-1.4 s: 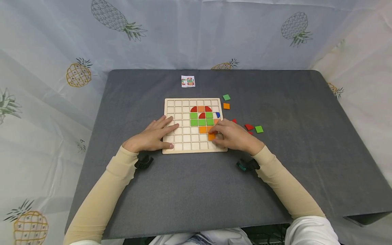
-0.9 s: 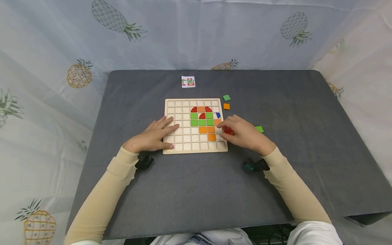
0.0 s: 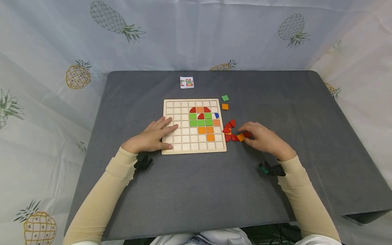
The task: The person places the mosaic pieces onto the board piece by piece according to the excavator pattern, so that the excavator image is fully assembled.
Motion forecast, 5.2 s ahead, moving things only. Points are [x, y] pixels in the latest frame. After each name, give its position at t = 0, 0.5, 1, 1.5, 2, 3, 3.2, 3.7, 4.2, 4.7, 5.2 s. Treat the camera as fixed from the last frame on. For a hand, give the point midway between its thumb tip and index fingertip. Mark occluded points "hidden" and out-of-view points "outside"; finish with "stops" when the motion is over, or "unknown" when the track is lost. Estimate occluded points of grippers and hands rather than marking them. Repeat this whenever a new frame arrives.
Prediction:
orange square tile: [241, 137] [240, 133] [232, 121] [215, 119] [205, 130] [202, 137] stops
red quarter-circle tile: [232, 123] [232, 123] [232, 123] [232, 123] [232, 123] [232, 123] [232, 123] [232, 123] [232, 123] [232, 121] [227, 115]
right hand: [242, 137] [240, 135] [232, 124] [214, 122] [204, 133] [201, 139] [201, 140] [216, 124] [233, 123] [232, 123] [229, 117]

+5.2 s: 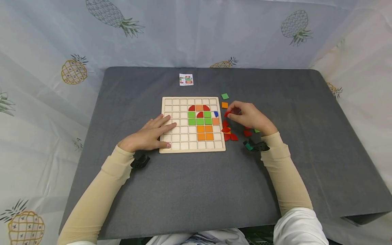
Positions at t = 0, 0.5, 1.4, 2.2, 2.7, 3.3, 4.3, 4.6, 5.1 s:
red quarter-circle tile: [227, 114] [218, 127] stops
red quarter-circle tile: [225, 129] [225, 129] [225, 129] [225, 129] [225, 129] [225, 130] [217, 136] stops
right hand: [228, 116] [216, 124] [214, 128] [216, 125] [223, 126] [223, 133] [216, 140] [217, 140] [217, 135]

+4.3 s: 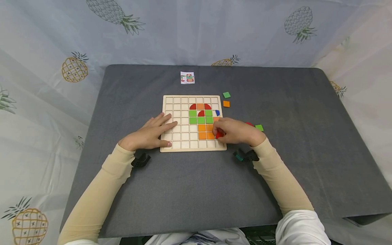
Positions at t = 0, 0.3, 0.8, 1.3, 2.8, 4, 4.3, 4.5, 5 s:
red quarter-circle tile: hidden hidden hidden [227, 123] [219, 110] [193, 125] [192, 127] stops
right hand: [218, 139] [218, 139] [218, 134] [227, 117] [220, 113] [192, 125] stops

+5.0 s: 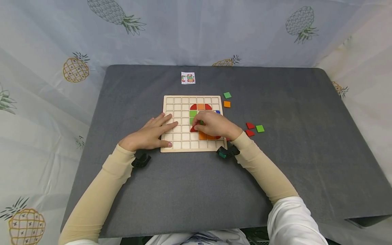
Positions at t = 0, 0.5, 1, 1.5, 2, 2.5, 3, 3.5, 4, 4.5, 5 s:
red quarter-circle tile: [250, 125] [250, 125] [250, 125] [250, 125] [250, 125] [250, 125] [249, 125] [248, 122] [234, 123] [225, 120] [208, 128]
right hand: [193, 128] [193, 128] [194, 128] [195, 124] [221, 114] [246, 121] [251, 127] [245, 125] [232, 125] [224, 124] [205, 134]

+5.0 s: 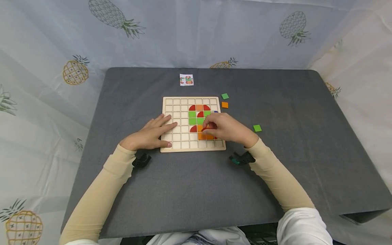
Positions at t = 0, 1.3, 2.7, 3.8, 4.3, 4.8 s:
red quarter-circle tile: [206, 127] [194, 138] stops
right hand: [204, 133] [190, 141] [211, 121] [245, 123] [233, 113] [227, 104]

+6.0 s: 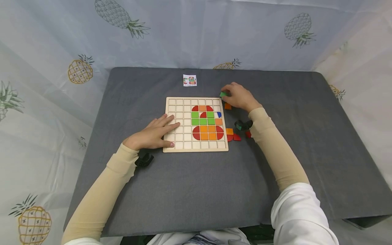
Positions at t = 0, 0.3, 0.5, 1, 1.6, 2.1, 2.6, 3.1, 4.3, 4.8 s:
green square tile: [223, 95] [209, 95] [198, 99] [188, 110] [187, 114] [187, 114] [187, 114] [187, 114] [232, 103] [213, 94]
orange square tile: [228, 107] [228, 107] [228, 107] [228, 107] [228, 107] [228, 107] [228, 107] [228, 107] [227, 106] [204, 99]
right hand: [222, 94] [207, 95] [196, 100] [185, 110] [184, 115] [184, 115] [184, 116] [184, 115] [228, 106] [206, 99]

